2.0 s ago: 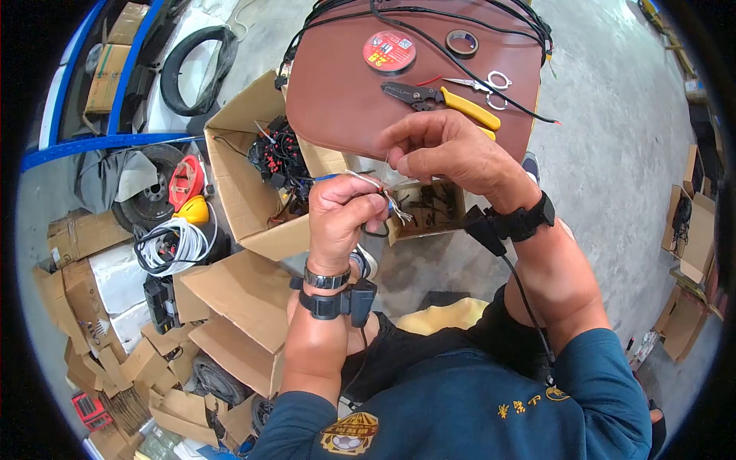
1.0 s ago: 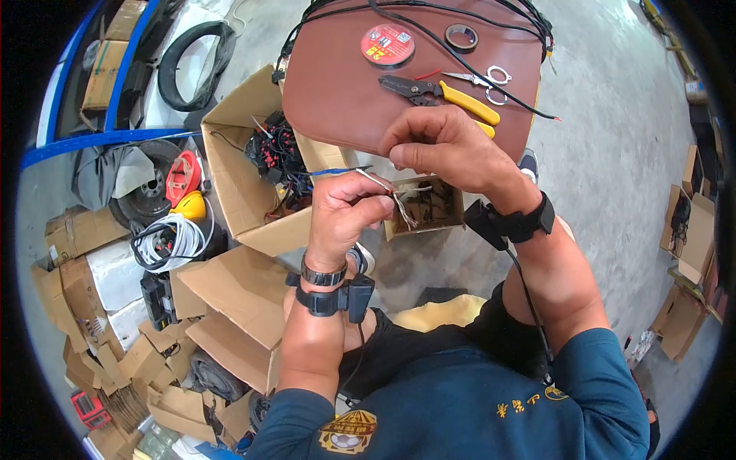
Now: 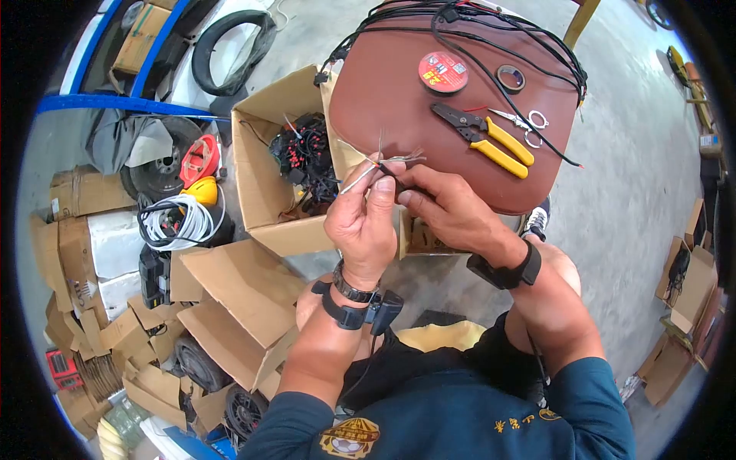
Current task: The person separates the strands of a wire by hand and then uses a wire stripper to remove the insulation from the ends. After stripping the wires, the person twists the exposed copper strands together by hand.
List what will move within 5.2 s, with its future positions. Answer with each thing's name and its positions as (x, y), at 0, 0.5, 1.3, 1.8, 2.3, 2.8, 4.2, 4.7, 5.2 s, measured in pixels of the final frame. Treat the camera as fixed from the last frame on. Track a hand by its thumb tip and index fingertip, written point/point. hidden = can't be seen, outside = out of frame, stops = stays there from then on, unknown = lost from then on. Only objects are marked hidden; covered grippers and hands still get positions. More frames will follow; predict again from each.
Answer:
short black cable with frayed wires and blue connector: (385, 170) (383, 178) (394, 173) (406, 186) (413, 192) (413, 191) (414, 191) (411, 188) (411, 181)
left hand: (386, 182)/(380, 157) (385, 184)/(386, 169) (398, 180)/(395, 168) (414, 195)/(411, 181) (419, 198)/(417, 183) (422, 203)/(420, 187) (421, 200)/(419, 183) (415, 199)/(416, 183) (404, 190)/(419, 184)
right hand: (405, 200)/(399, 187) (407, 198)/(398, 187) (435, 177)/(427, 180) (439, 175)/(429, 176) (436, 180)/(428, 179) (437, 179)/(431, 177) (443, 176)/(435, 176) (441, 173)/(431, 175) (438, 175)/(428, 175)

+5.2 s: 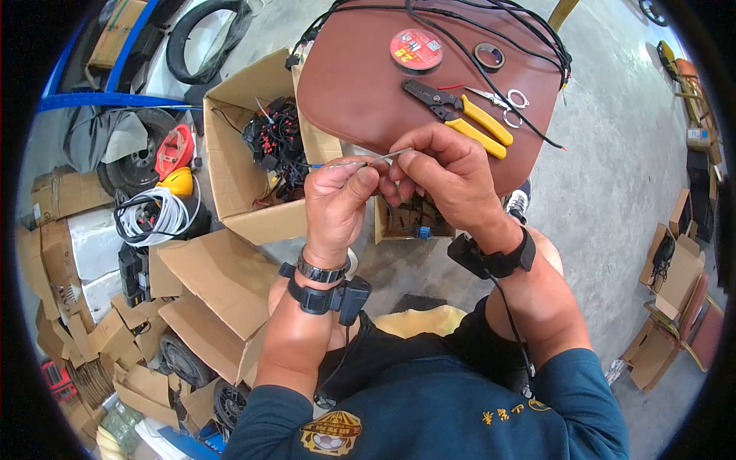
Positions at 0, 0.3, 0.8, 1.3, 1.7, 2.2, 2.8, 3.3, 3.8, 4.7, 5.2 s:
short black cable with frayed wires and blue connector: (377, 162) (374, 160) (378, 163) (372, 161) (367, 156) (373, 156) (389, 175) (394, 187) (393, 188) (395, 182) (386, 174)
left hand: (370, 171)/(387, 165) (363, 166)/(387, 166) (363, 164)/(382, 172) (364, 164)/(377, 170) (363, 162)/(376, 163) (370, 164)/(378, 159) (395, 185)/(390, 173) (395, 196)/(392, 184) (391, 197)/(390, 182) (400, 193)/(398, 179) (391, 185)/(389, 169)
right hand: (406, 155)/(395, 155) (405, 157)/(397, 153) (404, 166)/(400, 155) (410, 165)/(401, 155) (415, 151)/(406, 139) (401, 149)/(397, 159) (401, 153)/(403, 159) (404, 172)/(408, 174) (408, 180)/(406, 176) (407, 172)/(405, 162) (408, 163)/(404, 162)

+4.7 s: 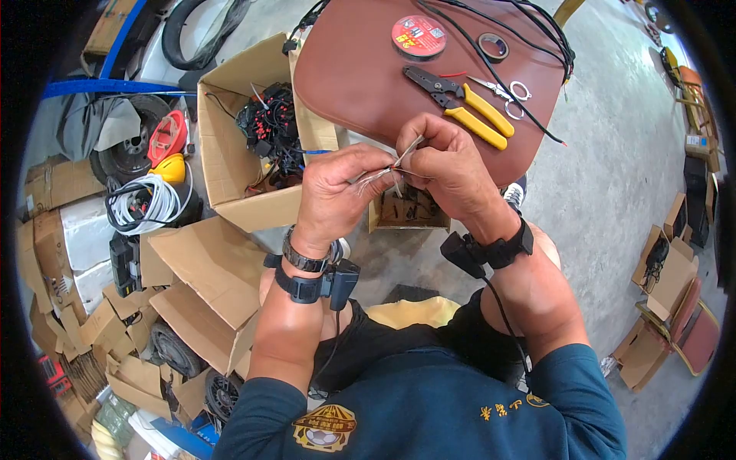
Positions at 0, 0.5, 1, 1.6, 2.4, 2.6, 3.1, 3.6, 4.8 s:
short black cable with frayed wires and blue connector: (393, 168) (384, 160) (381, 144) (379, 140) (369, 135) stops
left hand: (398, 180)/(397, 166) (389, 172)/(388, 155) (378, 151)/(386, 145) (376, 144)/(392, 148) (356, 134)/(374, 151) (353, 135)/(373, 152) (352, 137)/(371, 148) (354, 131)/(365, 147) (369, 133)/(377, 145)
right hand: (406, 159)/(404, 148) (407, 149)/(403, 148) (401, 147)/(401, 143) (403, 139)/(399, 132) (399, 141)/(393, 133) (397, 143)/(391, 133) (396, 149)/(390, 145) (391, 159)/(392, 157) (408, 144)/(407, 138)

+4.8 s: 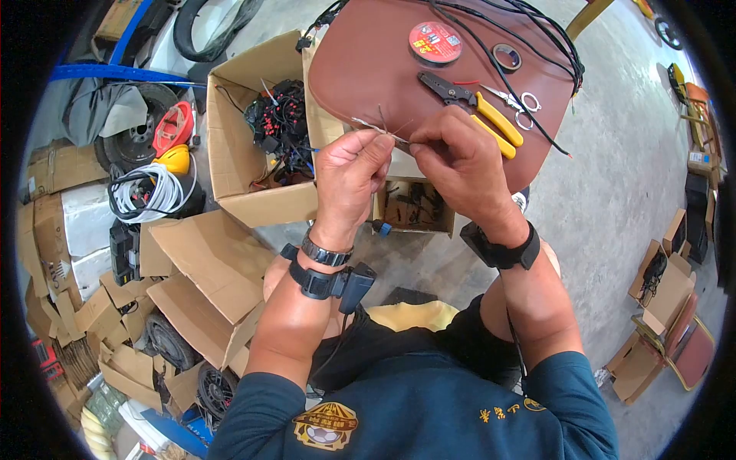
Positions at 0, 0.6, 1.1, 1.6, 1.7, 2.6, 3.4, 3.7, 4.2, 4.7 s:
short black cable with frayed wires and blue connector: (388, 135) (384, 133) (407, 144) (391, 139) (392, 141) (399, 137) (393, 133) (391, 135) (396, 137) (398, 135)
left hand: (385, 135)/(391, 147) (379, 134)/(385, 146) (400, 144)/(405, 152) (379, 139)/(386, 146) (381, 138)/(386, 143) (388, 139)/(390, 134) (383, 133)/(385, 125) (377, 133)/(388, 127) (387, 134)/(394, 126) (387, 136)/(393, 134)
right hand: (423, 148)/(422, 141) (418, 148)/(417, 133) (439, 131)/(441, 98) (405, 153)/(400, 139) (401, 154)/(399, 139) (407, 148)/(412, 153) (400, 158)/(408, 159) (392, 159)/(405, 160) (398, 156)/(413, 156) (399, 158)/(410, 159)

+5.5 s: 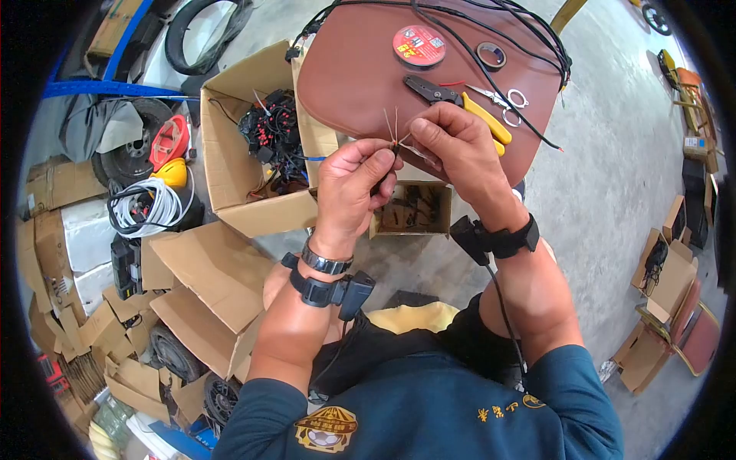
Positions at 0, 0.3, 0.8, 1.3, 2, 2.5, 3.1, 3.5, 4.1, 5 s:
short black cable with frayed wires and blue connector: (393, 151) (398, 150) (393, 147) (396, 145) (383, 184) (381, 179) (402, 185) (385, 171) (357, 144) (355, 108)
yellow-handled wire stripper: (454, 99) (454, 99) (454, 99) (454, 99) (454, 99) (454, 99) (454, 99) (434, 115) (460, 105) (443, 105)
left hand: (385, 152)/(390, 145) (390, 154)/(394, 147) (386, 155)/(387, 147) (390, 157)/(394, 142) (371, 191)/(369, 191) (369, 183)/(369, 186) (389, 188)/(409, 187) (379, 181)/(390, 181) (353, 157)/(365, 156) (337, 110)/(371, 106)
right hand: (416, 125)/(409, 130) (420, 125)/(416, 129) (418, 122)/(413, 119) (409, 138)/(407, 138) (390, 178)/(391, 173) (397, 171)/(397, 164) (417, 178)/(417, 170) (458, 134)/(465, 101) (491, 111)/(474, 108) (454, 141)/(440, 107)

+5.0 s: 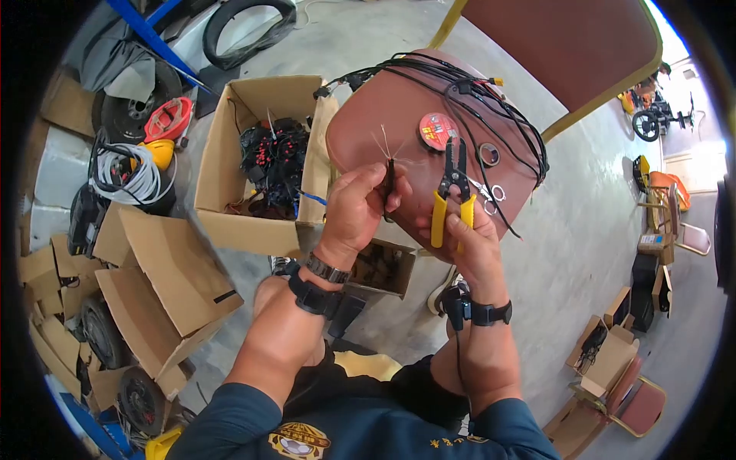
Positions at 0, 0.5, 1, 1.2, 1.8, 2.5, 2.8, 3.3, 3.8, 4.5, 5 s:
short black cable with frayed wires and blue connector: (390, 170) (408, 168) (417, 218) (418, 237) (375, 210) (350, 202) (357, 219) (363, 221) stops
yellow-handled wire stripper: (454, 189) (447, 208) (464, 185) (447, 187) (427, 187) (388, 228) (389, 227) (389, 228) (386, 227) stops
left hand: (377, 167)/(401, 172) (405, 175)/(412, 173) (410, 222)/(421, 222) (407, 242)/(418, 241) (371, 214)/(374, 200) (359, 214)/(354, 191) (375, 230)/(370, 206) (371, 231)/(369, 215) stops
right hand: (452, 217)/(446, 188) (454, 235)/(446, 213) (459, 220)/(464, 196) (451, 229)/(452, 201) (438, 218)/(430, 199) (409, 258)/(399, 236) (410, 257)/(399, 233) (409, 256)/(398, 234) (409, 252)/(399, 233) (403, 248)/(396, 232) (404, 249)/(397, 233)

